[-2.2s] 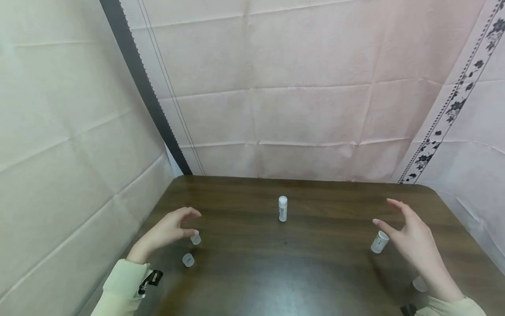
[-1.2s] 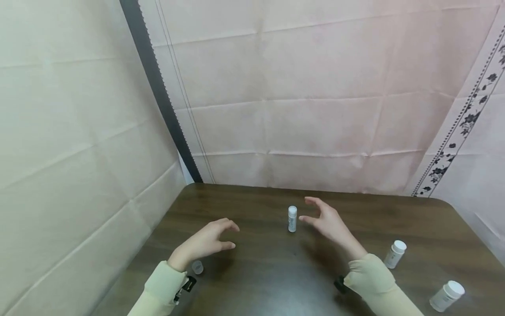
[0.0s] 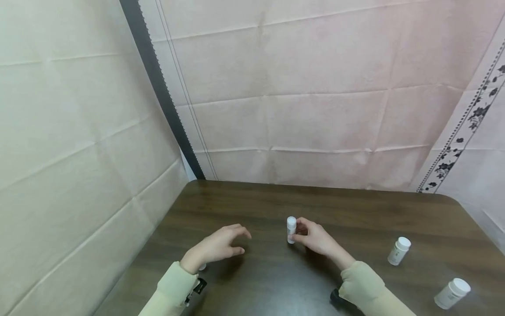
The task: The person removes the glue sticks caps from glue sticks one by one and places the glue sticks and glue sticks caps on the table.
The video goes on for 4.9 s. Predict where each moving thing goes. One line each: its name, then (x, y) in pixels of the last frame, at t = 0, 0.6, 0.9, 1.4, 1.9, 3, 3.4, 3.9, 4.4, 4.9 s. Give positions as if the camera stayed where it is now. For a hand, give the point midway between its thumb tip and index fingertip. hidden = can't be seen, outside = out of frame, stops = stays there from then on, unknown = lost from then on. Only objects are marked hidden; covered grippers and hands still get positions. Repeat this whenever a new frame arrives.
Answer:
white glue stick: (291, 232) (288, 262) (288, 269) (288, 269) (288, 265) (312, 210) (311, 211) (308, 213) (309, 232) (309, 237)
clear plastic glue stick cap: (291, 221) (289, 251) (288, 258) (288, 259) (288, 253) (312, 195) (312, 196) (309, 198) hidden hidden
left hand: (245, 244) (247, 245) (248, 244) (248, 244) (249, 245) (240, 218) (236, 180) (274, 180) (309, 209) (308, 213)
right hand: (289, 232) (285, 264) (284, 271) (284, 272) (284, 266) (307, 215) (306, 216) (303, 218) (305, 218) (306, 222)

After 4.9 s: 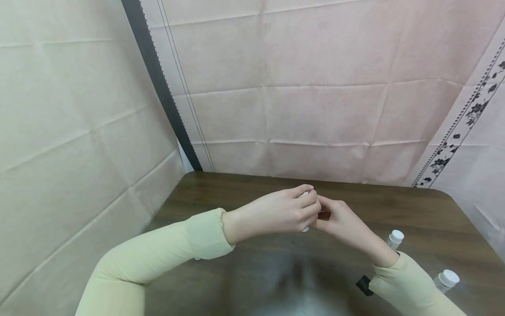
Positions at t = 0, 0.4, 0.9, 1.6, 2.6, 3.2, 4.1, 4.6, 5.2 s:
white glue stick: (305, 229) (302, 232) (300, 235) (299, 240) (297, 242) (297, 243) (294, 246) stops
left hand: (305, 206) (306, 204) (304, 208) (297, 213) (295, 215) (297, 217) stops
right hand: (303, 215) (303, 219) (301, 222) (298, 227) (295, 230) (296, 232) stops

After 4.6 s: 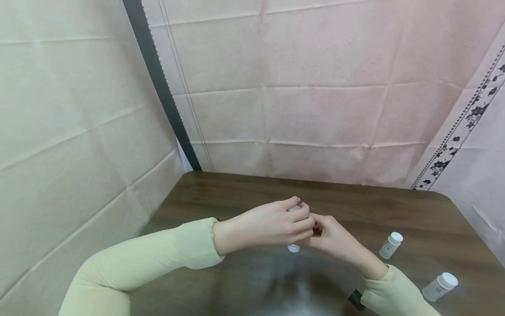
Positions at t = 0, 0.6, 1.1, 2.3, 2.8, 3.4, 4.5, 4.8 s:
white glue stick: (294, 247) (294, 248) (295, 248) (296, 241) (299, 234) (303, 231) stops
clear plastic glue stick cap: (295, 210) hidden hidden hidden hidden (251, 157) (181, 168) (181, 186)
left hand: (298, 219) (297, 220) (298, 219) (301, 210) (287, 182) (252, 158) (181, 171) (182, 186)

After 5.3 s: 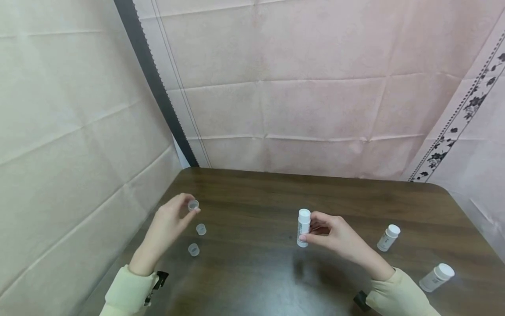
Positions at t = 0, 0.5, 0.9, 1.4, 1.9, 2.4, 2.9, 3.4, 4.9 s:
white glue stick: (304, 228) (306, 227) (305, 228) (305, 228) (304, 228) (319, 218) (360, 217) (372, 225) (379, 253)
clear plastic glue stick cap: (193, 205) (210, 229) (217, 240) (216, 242) (215, 245) (215, 245) (214, 245) hidden (215, 244)
left hand: (195, 206) (213, 231) (219, 243) (217, 245) (216, 247) (216, 247) (215, 247) (231, 245) (245, 262)
right hand: (299, 232) (301, 232) (301, 232) (301, 232) (300, 232) (316, 223) (354, 218) (368, 230) (375, 257)

